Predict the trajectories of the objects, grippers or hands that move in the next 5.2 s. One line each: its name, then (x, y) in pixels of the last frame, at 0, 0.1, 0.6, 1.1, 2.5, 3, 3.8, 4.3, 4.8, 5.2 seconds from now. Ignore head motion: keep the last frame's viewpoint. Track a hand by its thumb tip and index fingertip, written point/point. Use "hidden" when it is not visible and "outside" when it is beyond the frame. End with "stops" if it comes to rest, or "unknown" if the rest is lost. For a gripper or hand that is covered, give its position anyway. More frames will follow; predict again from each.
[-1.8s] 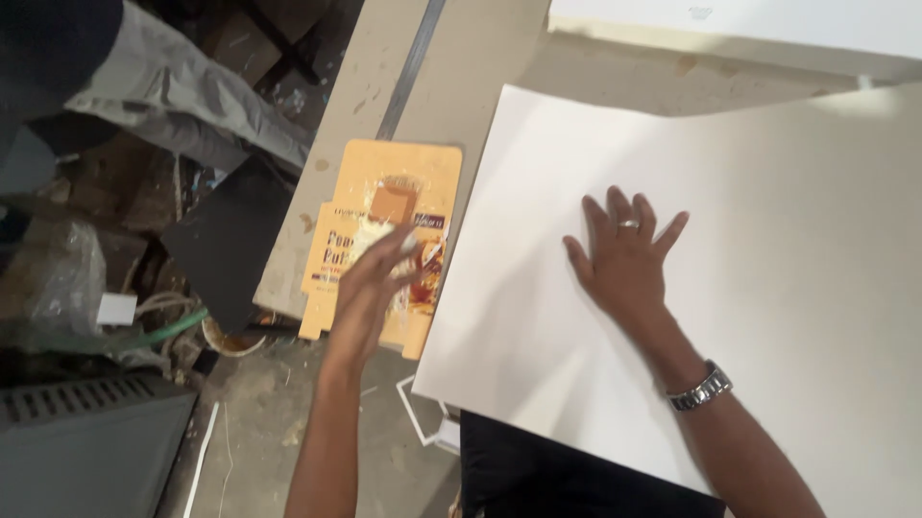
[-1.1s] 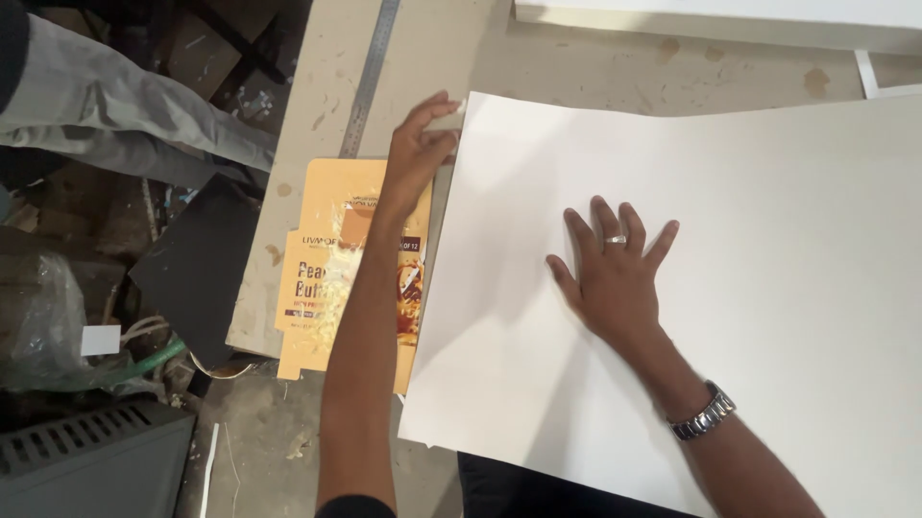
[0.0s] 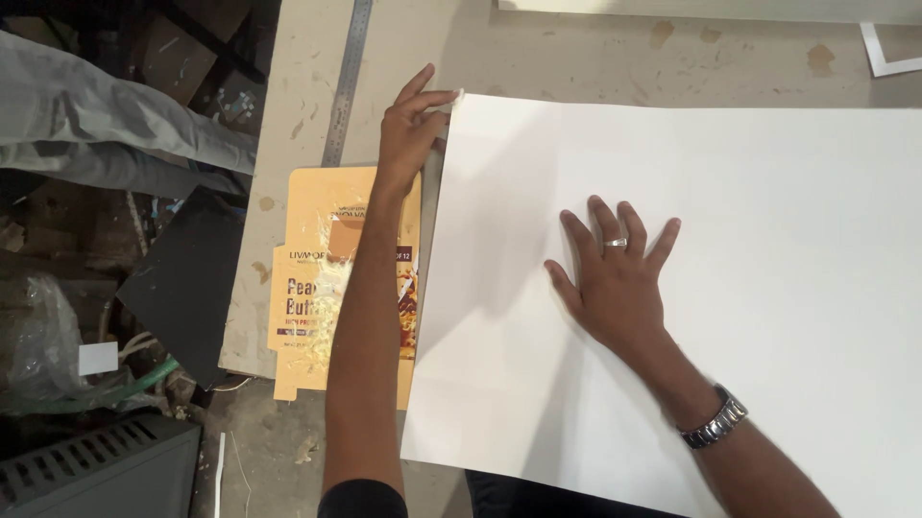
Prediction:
left hand: (442, 118)/(456, 93) (443, 125)/(455, 104) (433, 218)/(446, 205) (417, 358)/(425, 346) (387, 441)/(410, 431) (415, 157)/(452, 119) (427, 117)/(455, 93) (372, 281)/(388, 249) (375, 303)/(365, 268) (371, 319)/(368, 306)

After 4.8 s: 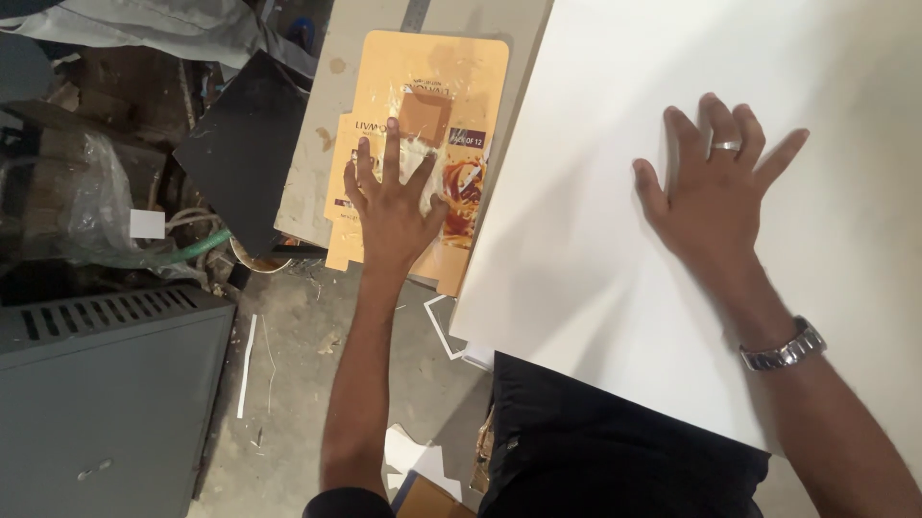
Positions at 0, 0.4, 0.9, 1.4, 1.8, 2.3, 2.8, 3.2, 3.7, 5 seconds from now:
large white paper sheet: (764, 209) (764, 209) (764, 209) (764, 209) (764, 209) (764, 209) (764, 209) (764, 209) (764, 209) (829, 294)
left hand: (434, 199)/(430, 159) (428, 213)/(428, 199) (422, 224)/(439, 186) (547, 17)/outside outside (505, 144)/(523, 130) (465, 313)/(470, 307) (448, 328)/(465, 320) (456, 339)/(475, 323) (603, 400)/(589, 317)
right hand: (640, 170)/(677, 124) (637, 168)/(678, 126) (643, 167)/(680, 125) (640, 176)/(676, 125) (643, 175)/(678, 123) (640, 174)/(678, 129) (650, 181)/(685, 134) (660, 188)/(685, 140) (649, 181)/(681, 136) (639, 468)/(671, 360)

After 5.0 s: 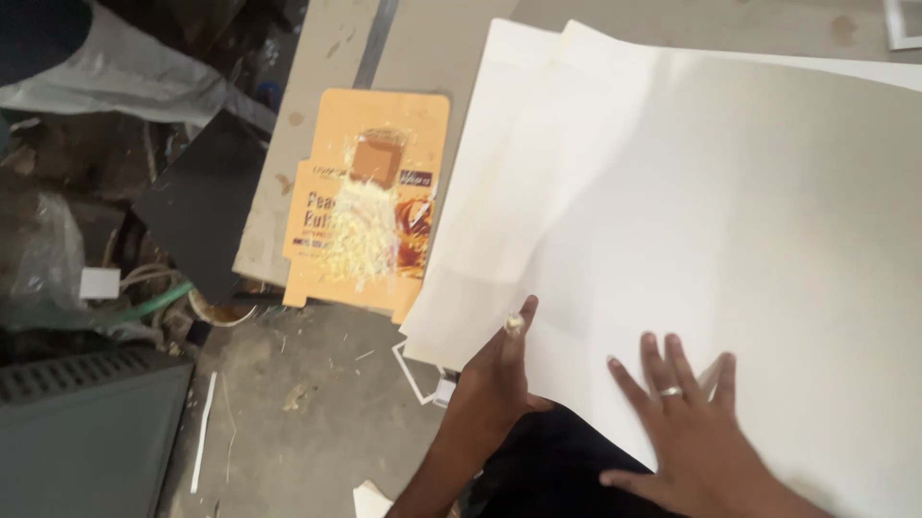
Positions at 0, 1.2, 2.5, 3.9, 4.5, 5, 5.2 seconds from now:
large white paper sheet: (735, 273) (644, 188) (678, 229) stops
left hand: (557, 401)/(528, 318) (587, 362)/(528, 279) (567, 386)/(541, 295) (520, 389)/(474, 280) (505, 384)/(458, 281) (496, 383)/(445, 283) (495, 380)/(445, 281)
right hand: (601, 467)/(613, 353) outside (736, 48)/(745, 33) (757, 27)/(771, 53) (754, 30)/(770, 66) (762, 40)/(767, 54) (755, 48)/(764, 66)

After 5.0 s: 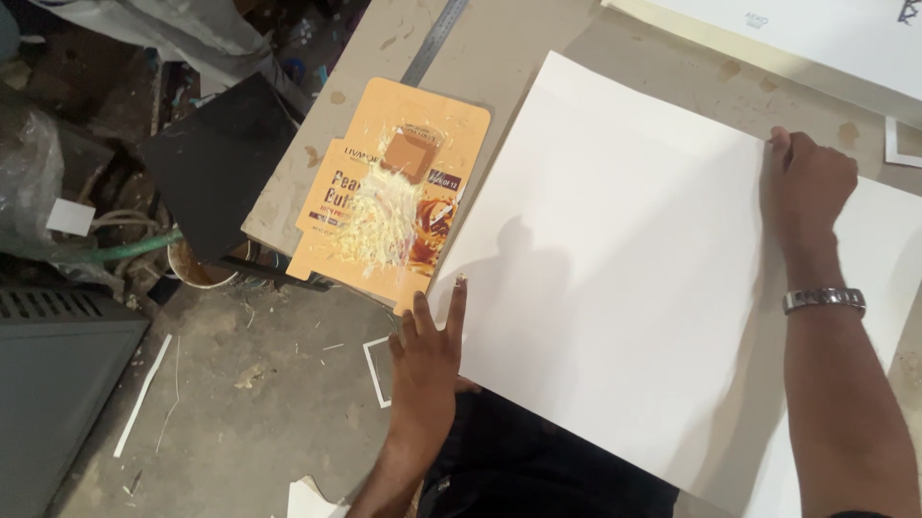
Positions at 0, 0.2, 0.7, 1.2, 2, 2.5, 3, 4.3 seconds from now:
large white paper sheet: (677, 295) (679, 294) (680, 295) (669, 271) stops
left hand: (473, 390)/(455, 279) (473, 387)/(455, 278) (476, 389)/(462, 282) (478, 391)/(458, 282) (405, 220)/(384, 190) (399, 225)/(387, 205) (372, 239)/(370, 202) (366, 274)/(383, 247)
right hand: (784, 147)/(784, 161) (777, 153)/(779, 171) (750, 158)/(753, 151) (653, 160)/(684, 146) (631, 163)/(680, 137) (634, 167)/(682, 138) (637, 169)/(683, 140) (633, 162)/(689, 141)

